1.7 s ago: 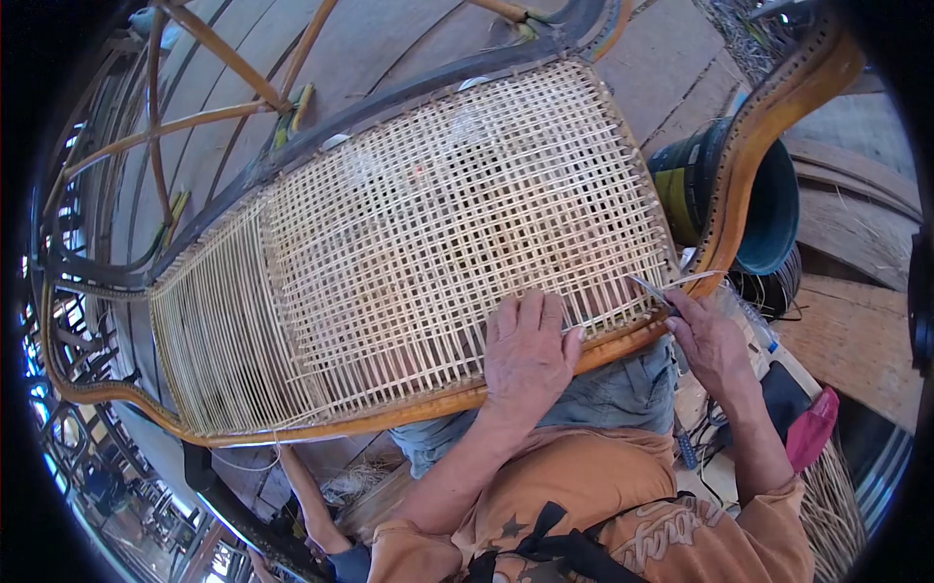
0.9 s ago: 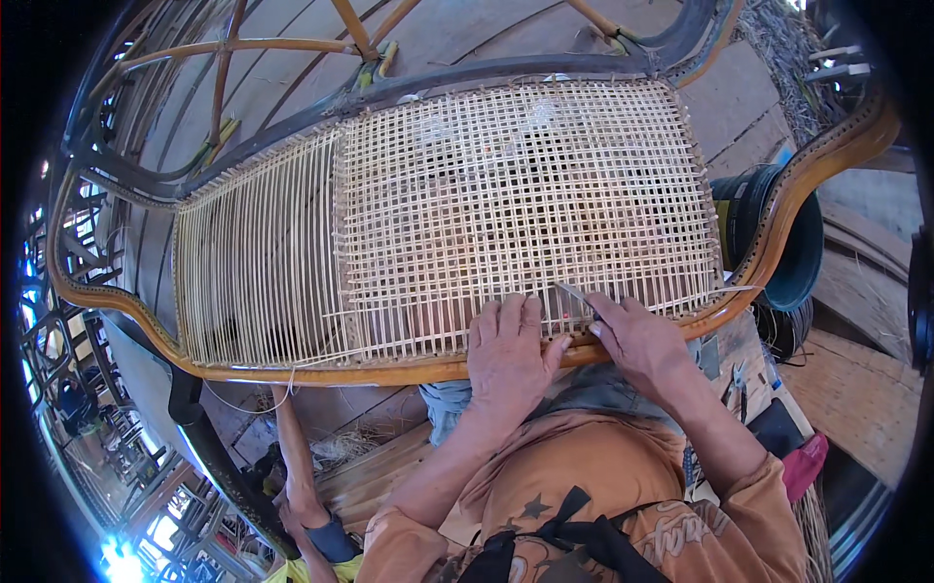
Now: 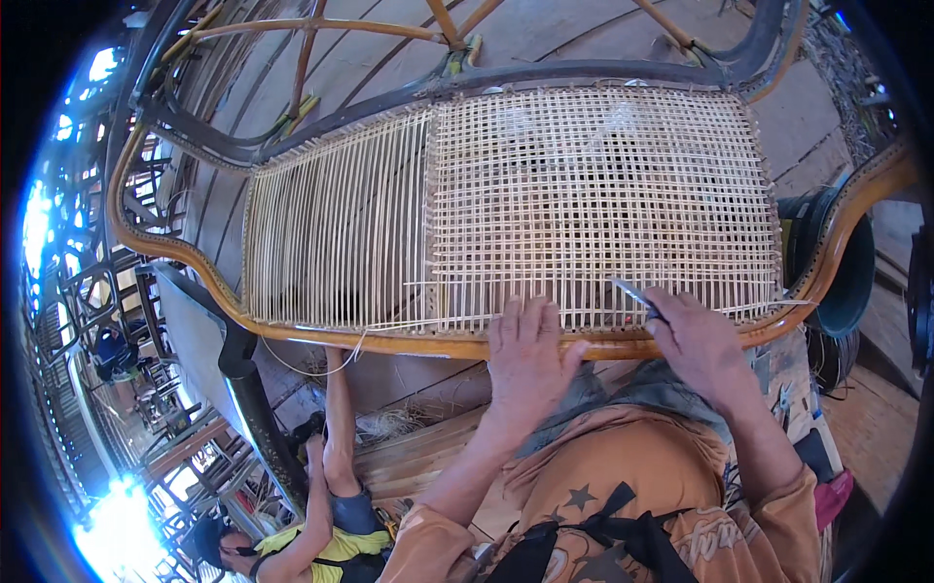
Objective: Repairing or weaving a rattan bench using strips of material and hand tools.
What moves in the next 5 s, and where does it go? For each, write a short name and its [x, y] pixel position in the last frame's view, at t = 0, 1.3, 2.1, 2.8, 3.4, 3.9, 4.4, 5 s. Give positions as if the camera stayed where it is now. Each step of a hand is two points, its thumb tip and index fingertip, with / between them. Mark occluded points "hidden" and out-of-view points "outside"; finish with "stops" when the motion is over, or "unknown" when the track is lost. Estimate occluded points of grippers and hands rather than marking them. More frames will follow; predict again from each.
small black-handled knife: [641, 300] [673, 355] [706, 350] [505, 287] [505, 284] [759, 421] hidden hidden
pruning shears with black loop handle: [781, 408] [781, 408] [781, 408] [781, 408] [781, 408] [781, 408] [777, 399] [640, 351]
left hand: [580, 345]/[551, 308] [414, 292]/[400, 276] [424, 279]/[414, 277] [428, 281]/[415, 287] [427, 285]/[416, 288] [403, 266]/[395, 275] [411, 270]/[404, 269] [417, 279]/[418, 282]
right hand: [659, 324]/[658, 295] [677, 382]/[677, 356] [711, 369]/[716, 350] [522, 305]/[526, 289] [526, 307]/[526, 282] [751, 425]/[757, 421] [760, 415]/[784, 398] [642, 344]/[630, 362]

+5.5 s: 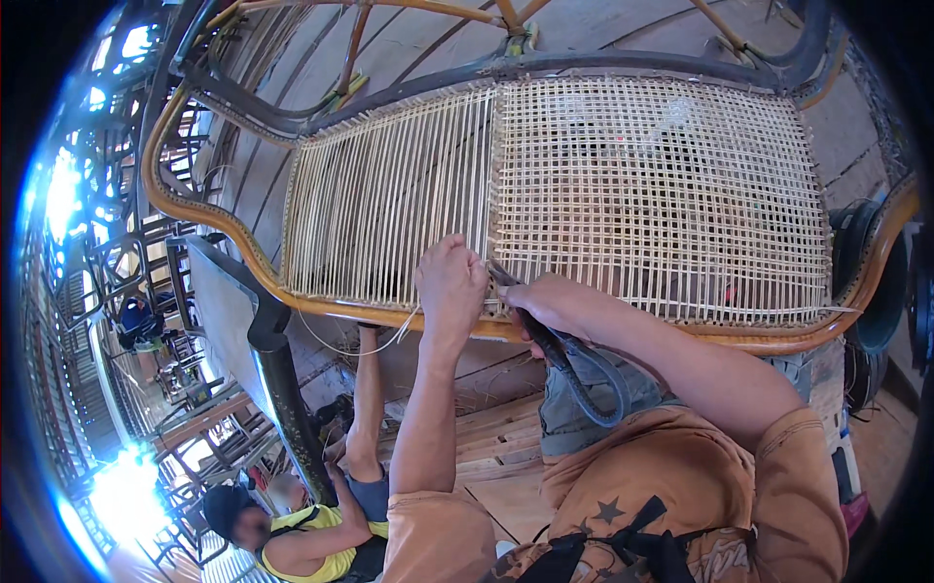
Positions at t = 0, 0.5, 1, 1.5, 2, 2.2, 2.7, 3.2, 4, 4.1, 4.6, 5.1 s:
pruning shears with black loop handle: [525, 303] [513, 299] [804, 394] [795, 432] [799, 435] [802, 436] [807, 440] [807, 440] [807, 440] hidden hidden hidden
wooden glue stick with white tip: [839, 336] [839, 336] [839, 336] [839, 336] [839, 336] [839, 336] [839, 336] [839, 336] [854, 342] [830, 345] [444, 309] [459, 287]
left hand: [473, 264]/[469, 261] [472, 265]/[469, 260] [478, 277]/[468, 267] [486, 272]/[472, 256] [490, 264]/[483, 259] [485, 262]/[472, 251] [593, 299]/[590, 285] [663, 341]/[669, 330] [691, 369]/[693, 356] [716, 394]/[720, 372] [462, 326]/[477, 318] [470, 311]/[470, 305]
right hand: [505, 292]/[522, 328] [494, 292]/[514, 319] [790, 407]/[799, 375] [805, 413]/[822, 395] [596, 286]/[592, 271] [602, 318]/[601, 310] [788, 372]/[785, 368] [837, 363]/[839, 358] [852, 361]/[847, 352] [830, 363]/[822, 356] [537, 267]/[537, 260] [508, 243]/[513, 237]

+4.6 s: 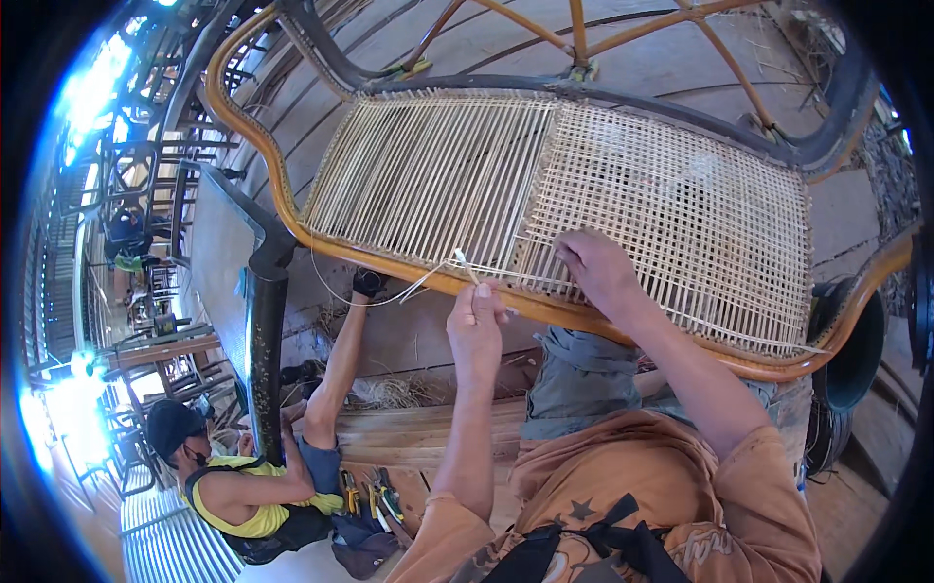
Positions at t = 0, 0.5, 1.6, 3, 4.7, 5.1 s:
wooden glue stick with white tip: [468, 270] [482, 257] [497, 259] [516, 249] [469, 286] [475, 287]
left hand: [485, 286]/[497, 285] [490, 280]/[489, 275] [501, 280]/[496, 273] [512, 263]/[509, 260] [474, 314]/[477, 296] [479, 314]/[480, 297]
right hand: [562, 253]/[562, 247] [535, 233]/[539, 230] [531, 241]/[529, 235] [529, 231]/[528, 215] [536, 242]/[534, 238] [539, 247]/[531, 240]

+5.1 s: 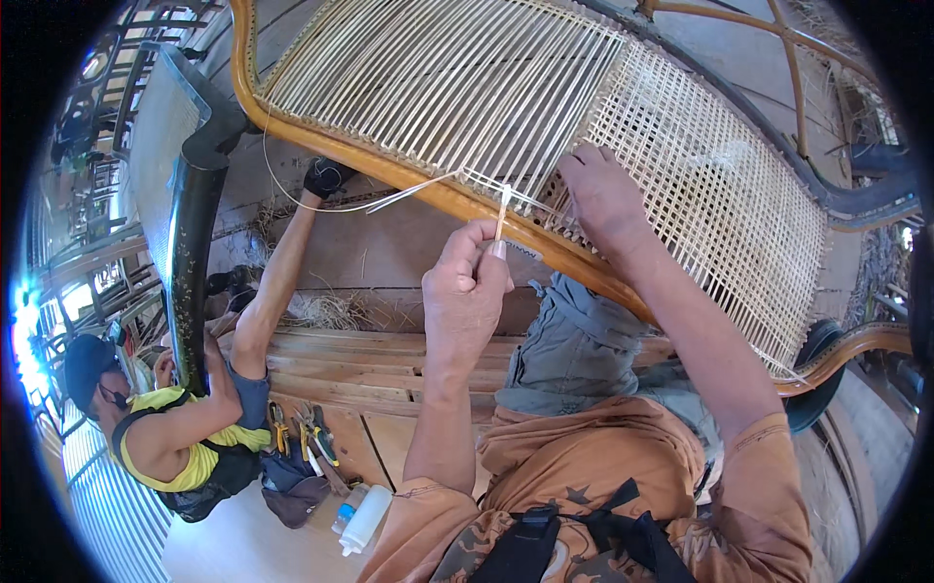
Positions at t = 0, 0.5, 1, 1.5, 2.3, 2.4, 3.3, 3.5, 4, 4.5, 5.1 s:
wooden glue stick with white tip: [502, 214] [491, 221] [496, 224] [672, 279] [758, 393] [756, 392] [750, 406] hidden hidden hidden hidden
left hand: [495, 251]/[500, 228] [486, 258]/[488, 238] [491, 256]/[493, 234] [664, 306]/[667, 292] [701, 413]/[701, 401] [700, 412]/[700, 401] [774, 386]/[782, 352] [774, 378]/[784, 348] [650, 250]/[648, 221] [652, 255]/[636, 220] [659, 261]/[643, 229]
right hand: [575, 183]/[567, 172] [582, 164]/[575, 160] [587, 172]/[567, 157] [730, 306]/[731, 280] [749, 407]/[768, 398] [746, 407]/[762, 399] [753, 429]/[757, 428] [770, 433]/[760, 439] [844, 273]/[853, 258] [790, 154]/[788, 151] [731, 105]/[728, 103]

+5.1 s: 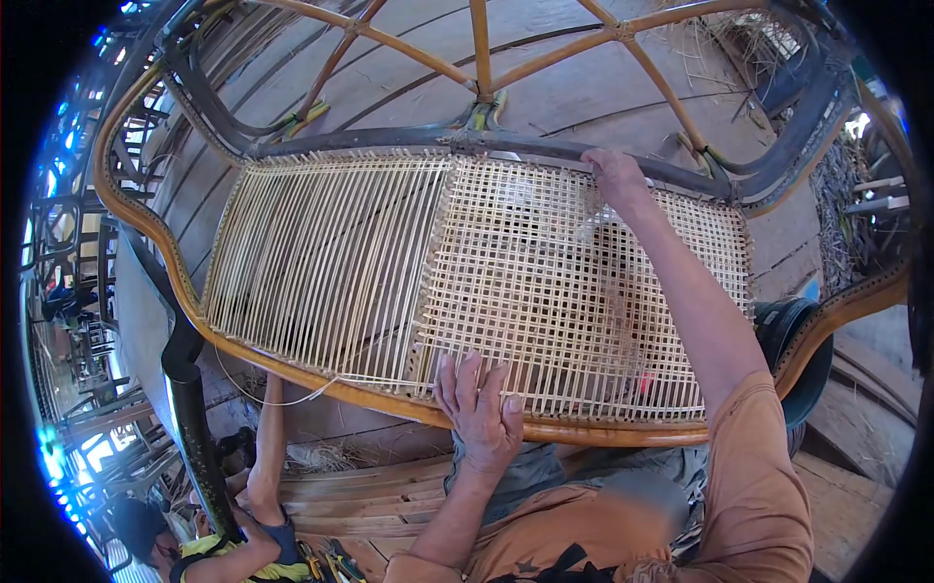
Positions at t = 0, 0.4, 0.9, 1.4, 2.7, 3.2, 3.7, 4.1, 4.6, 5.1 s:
pruning shears with black loop handle: hidden hidden hidden hidden [728, 340] [628, 204] [624, 197] [633, 194] [636, 196] [752, 305]
left hand: [517, 394]/[500, 367] [513, 395]/[498, 371] [511, 395]/[497, 371] [497, 385]/[489, 357] [565, 200]/[561, 198] [581, 176]/[584, 169] [588, 170]/[590, 166] [594, 162]/[594, 159] [601, 155]/[600, 151] [457, 212]/[443, 209]
right hand: [588, 161]/[586, 159] [574, 174]/[571, 171] [570, 176]/[566, 173] [792, 305]/[800, 282] [724, 371]/[739, 333] [637, 234]/[645, 204] [636, 219]/[639, 196] [642, 209]/[640, 194] [640, 204]/[638, 191] [749, 332]/[755, 286]

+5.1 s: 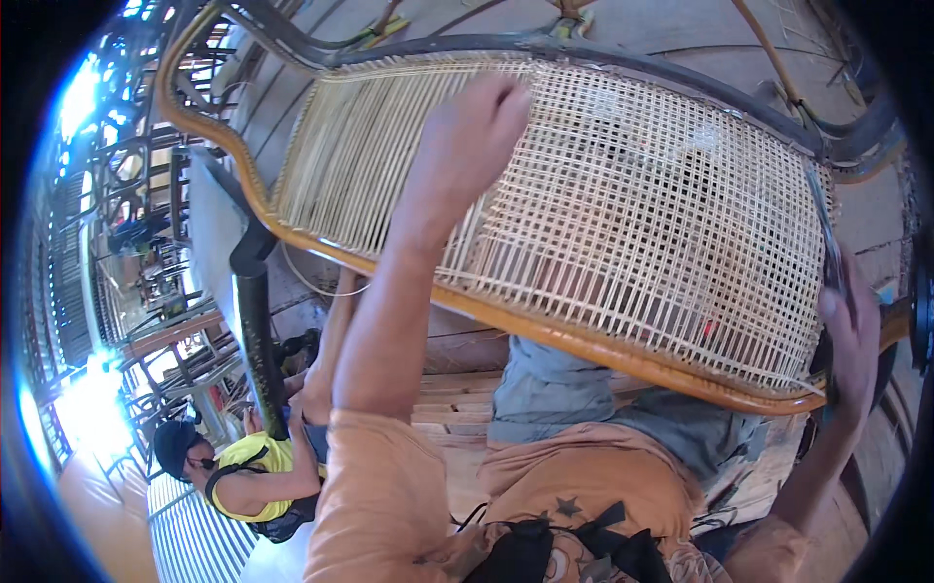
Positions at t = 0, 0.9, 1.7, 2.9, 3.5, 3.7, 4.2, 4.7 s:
pruning shears with black loop handle: [833, 262] [757, 484] [729, 483] [735, 491] stops
short thin rattan strip: hidden hidden hidden hidden [809, 450] [809, 450] [811, 442] [804, 522]
left hand: [525, 95]/[514, 96] [450, 206]/[449, 205] [469, 219]/[468, 217] [573, 293]/[570, 270] [691, 432]/[699, 428] [681, 425]/[689, 419] [664, 418]/[670, 411] [717, 470]/[734, 457]
right hand: [827, 294]/[838, 247] [743, 486]/[762, 468] [719, 493]/[737, 488] [715, 499]/[734, 502] [800, 473]/[795, 474] [804, 458]/[803, 456] [802, 452]/[803, 447] [811, 514]/[808, 515]

